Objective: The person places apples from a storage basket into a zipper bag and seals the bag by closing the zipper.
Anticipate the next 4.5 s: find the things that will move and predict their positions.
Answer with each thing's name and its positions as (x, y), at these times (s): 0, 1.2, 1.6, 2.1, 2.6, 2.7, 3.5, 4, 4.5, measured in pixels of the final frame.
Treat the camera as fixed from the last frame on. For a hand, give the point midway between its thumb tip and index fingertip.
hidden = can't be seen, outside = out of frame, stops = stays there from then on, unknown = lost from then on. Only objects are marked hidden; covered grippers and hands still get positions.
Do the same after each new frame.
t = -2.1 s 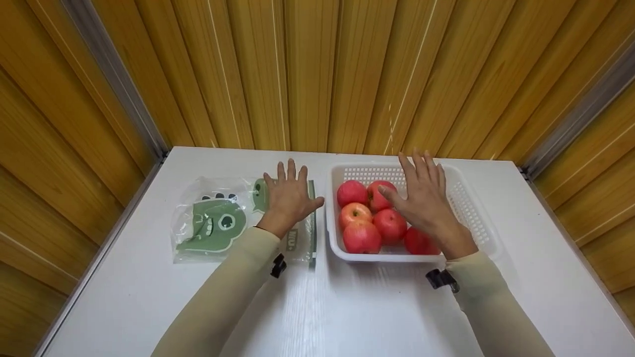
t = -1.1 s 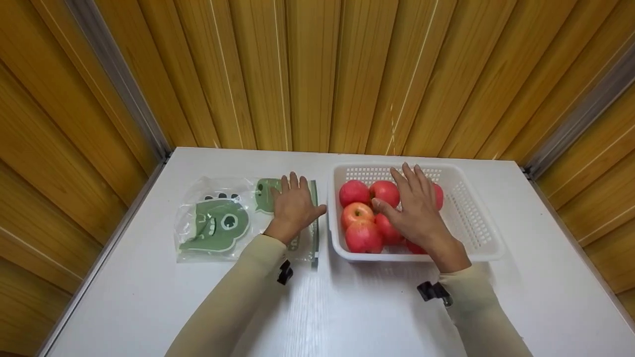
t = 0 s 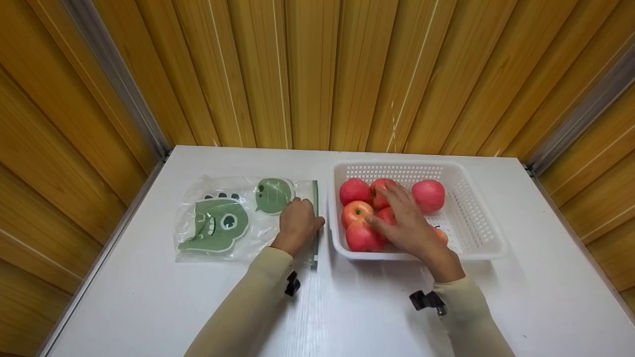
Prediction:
clear zipper bag with green dinosaur print: (248, 220) (249, 215) (251, 210) (256, 205) (253, 201) (251, 201) (251, 202) (253, 201) (257, 203)
red apple: (363, 236) (363, 236) (363, 236) (363, 236) (364, 236) (365, 236) (367, 218) (369, 207) (374, 205)
left hand: (319, 220) (314, 203) (308, 194) (305, 187) (300, 185) (298, 186) (296, 190) (298, 184) (302, 187)
right hand: (376, 205) (370, 227) (368, 235) (367, 236) (369, 235) (368, 235) (373, 217) (378, 205) (384, 203)

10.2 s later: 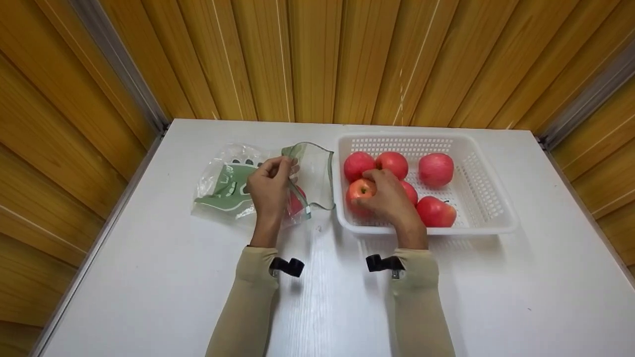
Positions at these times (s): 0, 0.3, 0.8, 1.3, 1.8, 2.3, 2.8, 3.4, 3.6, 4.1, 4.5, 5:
red-yellow apple: (362, 195) (361, 196) (361, 194) (360, 175) (357, 167) (352, 164) (340, 164) (330, 169) (328, 170) (319, 175) (316, 177) (303, 188)
right hand: (365, 190) (361, 196) (361, 192) (362, 175) (364, 167) (357, 165) (346, 166) (335, 169) (332, 171) (321, 177) stops

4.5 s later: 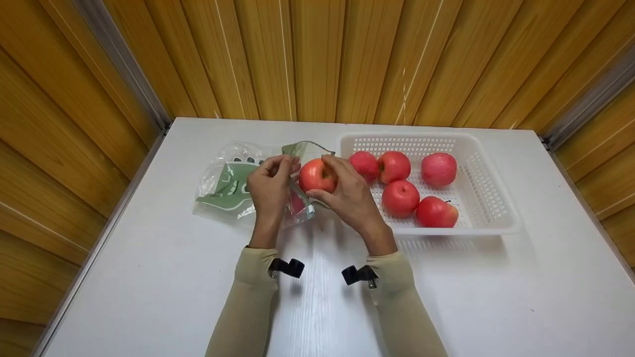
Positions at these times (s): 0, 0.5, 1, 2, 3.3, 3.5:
clear zipper bag with green dinosaur print: (258, 183) (256, 185) (256, 182) (256, 177) (286, 157) (285, 159)
red apple: (296, 202) (294, 200) (279, 199) (261, 199) (266, 185) (264, 183)
red-yellow apple: (317, 178) (306, 188) (298, 192) (285, 196) (290, 163) (286, 162)
left hand: (297, 158) (294, 158) (282, 152) (258, 143) (266, 146) (251, 144)
right hand: (321, 179) (324, 179) (324, 176) (315, 176) (342, 124) (347, 122)

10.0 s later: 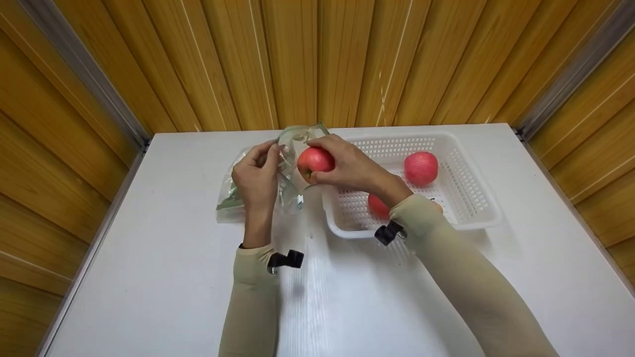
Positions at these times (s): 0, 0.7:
right hand: (315, 164) (323, 152)

